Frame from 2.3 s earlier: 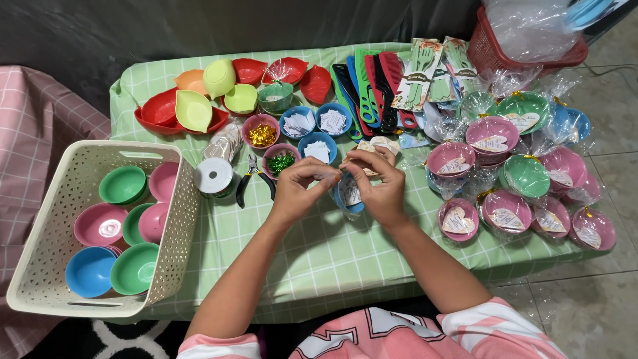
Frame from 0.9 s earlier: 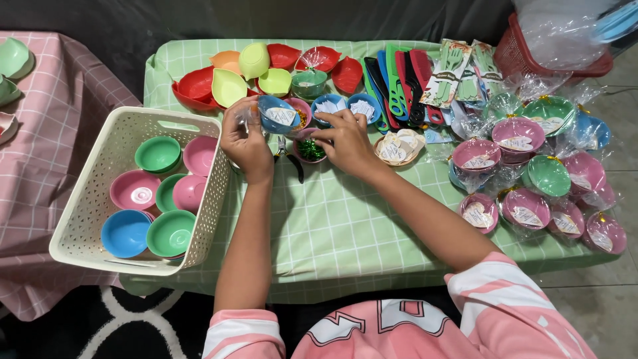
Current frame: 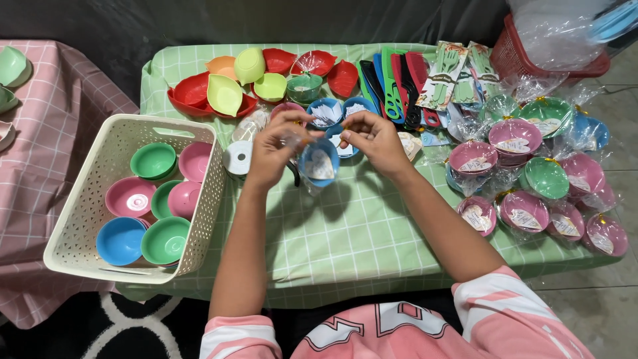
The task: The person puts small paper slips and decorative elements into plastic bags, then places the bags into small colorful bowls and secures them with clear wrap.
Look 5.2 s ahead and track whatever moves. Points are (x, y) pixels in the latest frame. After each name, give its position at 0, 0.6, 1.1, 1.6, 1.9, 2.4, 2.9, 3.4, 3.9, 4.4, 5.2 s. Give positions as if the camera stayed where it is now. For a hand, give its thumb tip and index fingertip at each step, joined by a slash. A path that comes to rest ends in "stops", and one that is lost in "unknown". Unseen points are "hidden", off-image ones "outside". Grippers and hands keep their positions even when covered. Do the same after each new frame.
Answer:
blue bowl in clear bag with heart tag: (319, 163) (354, 177) (356, 173) (355, 188) (347, 192) (348, 181) (345, 172) (345, 172) (342, 165) (350, 161) (354, 178)
left hand: (311, 139)/(313, 140) (345, 155)/(351, 152) (342, 154)/(344, 146) (349, 165)/(344, 155) (348, 174)/(336, 158) (349, 165)/(350, 158) (346, 160)/(339, 162) (341, 157)/(335, 159) (353, 149)/(348, 166) (371, 158)/(372, 153) (359, 154)/(361, 153)
right hand: (344, 134)/(343, 122) (355, 154)/(355, 150) (356, 158)/(351, 159) (351, 176)/(351, 157) (347, 181)/(344, 167) (350, 167)/(352, 168) (352, 161)/(352, 163) (349, 159)/(354, 149) (355, 157)/(359, 143) (371, 150)/(373, 138) (361, 151)/(364, 143)

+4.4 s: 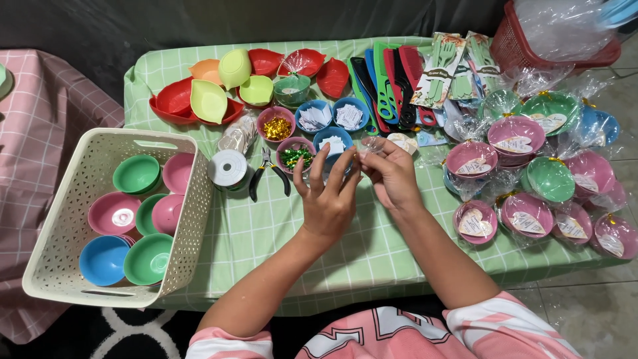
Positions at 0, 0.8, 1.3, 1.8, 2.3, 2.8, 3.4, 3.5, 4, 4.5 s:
blue bowl in clear bag with heart tag: (337, 170) (341, 188) (347, 182) (353, 193) (347, 187) (348, 180) (344, 188) (347, 187) (352, 185) (350, 183)
gold twist tie: hidden hidden hidden (381, 139) hidden hidden (334, 162) (334, 162) (339, 160) (341, 158)
left hand: (357, 168)/(359, 163) (346, 162)/(348, 162) (342, 168)/(337, 169) (355, 170)/(348, 172) (353, 171)/(346, 173) (345, 165)/(341, 169) (330, 152)/(329, 153) (329, 153)/(328, 156) (332, 154)/(326, 150) (342, 158)/(334, 158)
right hand: (360, 156)/(363, 143) (348, 159)/(351, 150) (349, 165)/(355, 142) (366, 152)/(382, 131) (355, 165)/(353, 143) (353, 158)/(357, 129) (336, 165)/(339, 161) (339, 161)/(342, 160) (343, 159)/(344, 158) (343, 157)/(345, 155)

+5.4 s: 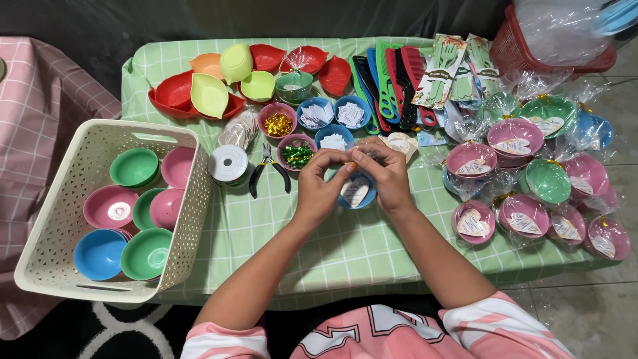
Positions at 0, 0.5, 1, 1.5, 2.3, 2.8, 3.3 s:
blue bowl in clear bag with heart tag: (356, 189) (347, 185) (347, 188) (348, 169) (565, 124) stops
empty clear plastic bag: hidden hidden hidden hidden hidden (567, 18) outside
left hand: (354, 164)/(350, 161) (345, 162)/(343, 162) (346, 164)/(342, 167) (337, 156)/(334, 148) (348, 165)/(346, 159) (342, 165)/(341, 159) (353, 168)/(353, 153)
right hand: (354, 151)/(350, 153) (357, 149)/(366, 123) (355, 157)/(360, 141) (345, 171)/(357, 139) (577, 110)/(592, 92) (580, 48)/(579, 46) outside

